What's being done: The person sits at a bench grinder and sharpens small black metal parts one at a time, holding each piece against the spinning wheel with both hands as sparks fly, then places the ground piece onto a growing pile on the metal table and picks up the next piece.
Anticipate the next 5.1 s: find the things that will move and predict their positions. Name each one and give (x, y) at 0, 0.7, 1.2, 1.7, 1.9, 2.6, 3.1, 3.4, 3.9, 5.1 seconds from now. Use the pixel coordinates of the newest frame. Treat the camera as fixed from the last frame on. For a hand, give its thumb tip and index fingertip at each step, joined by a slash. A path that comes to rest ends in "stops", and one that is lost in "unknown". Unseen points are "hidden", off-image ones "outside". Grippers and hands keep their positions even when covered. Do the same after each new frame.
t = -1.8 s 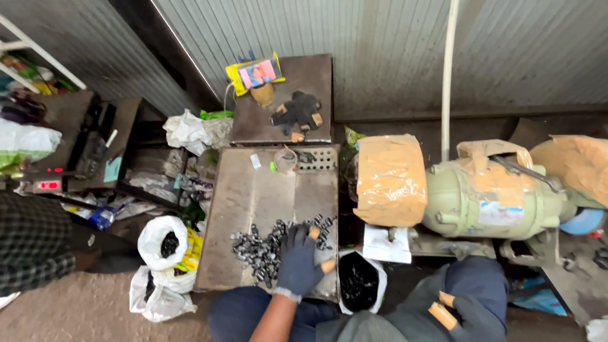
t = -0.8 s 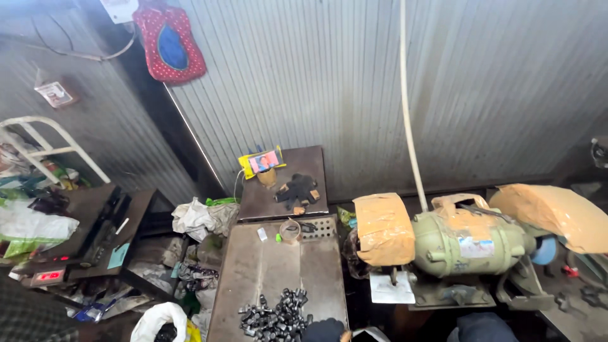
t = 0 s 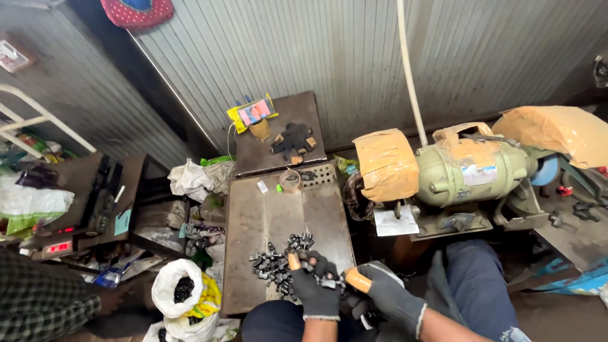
handful of small black metal parts: (326, 278) (348, 258) hidden hidden hidden (372, 315) hidden hidden hidden (373, 306)
small black metal part: hidden (413, 230) (393, 225) (389, 232) (384, 231) hidden hidden hidden hidden hidden
small black metal part: hidden hidden hidden hidden hidden (375, 280) (384, 251) (391, 246) (388, 226) hidden
left hand: (289, 254)/(303, 259) (365, 252)/(360, 251) (389, 228)/(382, 220) (386, 240)/(383, 231) (382, 240)/(380, 231) (361, 285)/(375, 291) (374, 249)/(384, 255) (390, 244)/(389, 255) (388, 234)/(380, 223) (373, 278)/(375, 278)
right hand: (353, 275)/(346, 281) (421, 241)/(422, 222) (401, 236)/(405, 230) (395, 243)/(396, 233) (390, 241)/(397, 231) (394, 301)/(384, 273) (391, 259)/(384, 243) (405, 264)/(397, 243) (398, 236)/(398, 227) (399, 300)/(388, 277)

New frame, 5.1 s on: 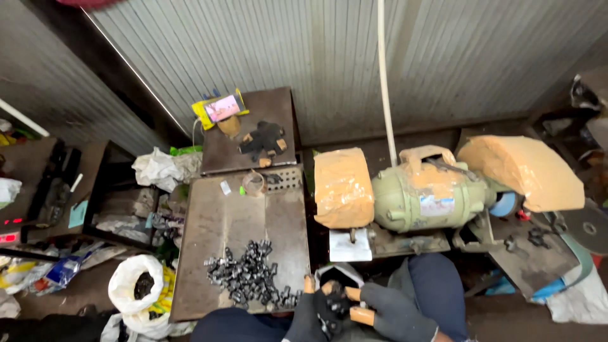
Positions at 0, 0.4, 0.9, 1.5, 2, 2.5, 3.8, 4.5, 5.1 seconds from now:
small black metal part: (339, 293) (330, 273) (349, 247) (355, 243) (343, 249) hidden hidden hidden hidden
small black metal part: hidden hidden hidden hidden hidden (331, 287) (352, 246) (348, 290) hidden
left hand: (335, 288)/(337, 286) (339, 274)/(343, 271) (341, 256)/(328, 242) (348, 254)/(348, 243) (338, 258)/(334, 250) (326, 281)/(335, 281) (347, 255)/(346, 244) (334, 297)/(333, 285) (288, 270)/(288, 261)
right hand: (355, 316)/(348, 290) (342, 310)/(332, 282) (369, 253)/(366, 242) (359, 255)/(360, 241) (353, 251)/(361, 243) (351, 324)/(343, 290) (357, 256)/(357, 243) (365, 296)/(371, 284) (347, 300)/(344, 277)

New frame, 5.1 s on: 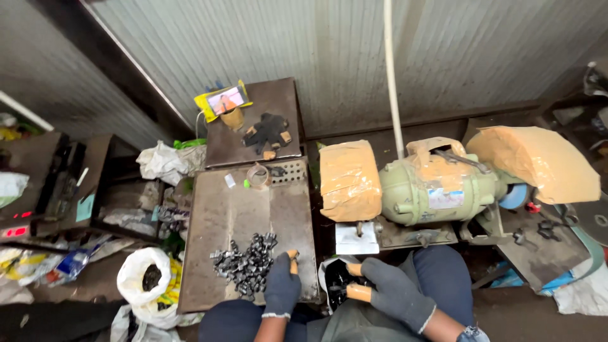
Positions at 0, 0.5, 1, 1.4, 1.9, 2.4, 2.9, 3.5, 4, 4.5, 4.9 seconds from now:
small black metal part: hidden hidden (361, 277) (364, 238) (356, 240) (357, 277) hidden hidden hidden hidden hidden
small black metal part: hidden hidden hidden hidden hidden hidden hidden (363, 240) (362, 240) (348, 240) hidden
left hand: (293, 263)/(293, 254) (303, 291)/(295, 276) (352, 297)/(357, 281) (359, 243)/(347, 231) (350, 247)/(347, 237) (349, 288)/(346, 275) (293, 279)/(299, 259) (356, 249)/(346, 228) (355, 248)/(355, 235) (344, 251)/(339, 240) (303, 257)/(283, 255)
right hand: (353, 293)/(350, 270) (373, 303)/(374, 285) (357, 284)/(352, 271) (371, 250)/(373, 240) (360, 247)/(365, 236) (372, 279)/(377, 260) (375, 295)/(376, 283) (371, 254)/(374, 238) (365, 249)/(367, 235) (358, 244)/(367, 234) (394, 297)/(398, 283)

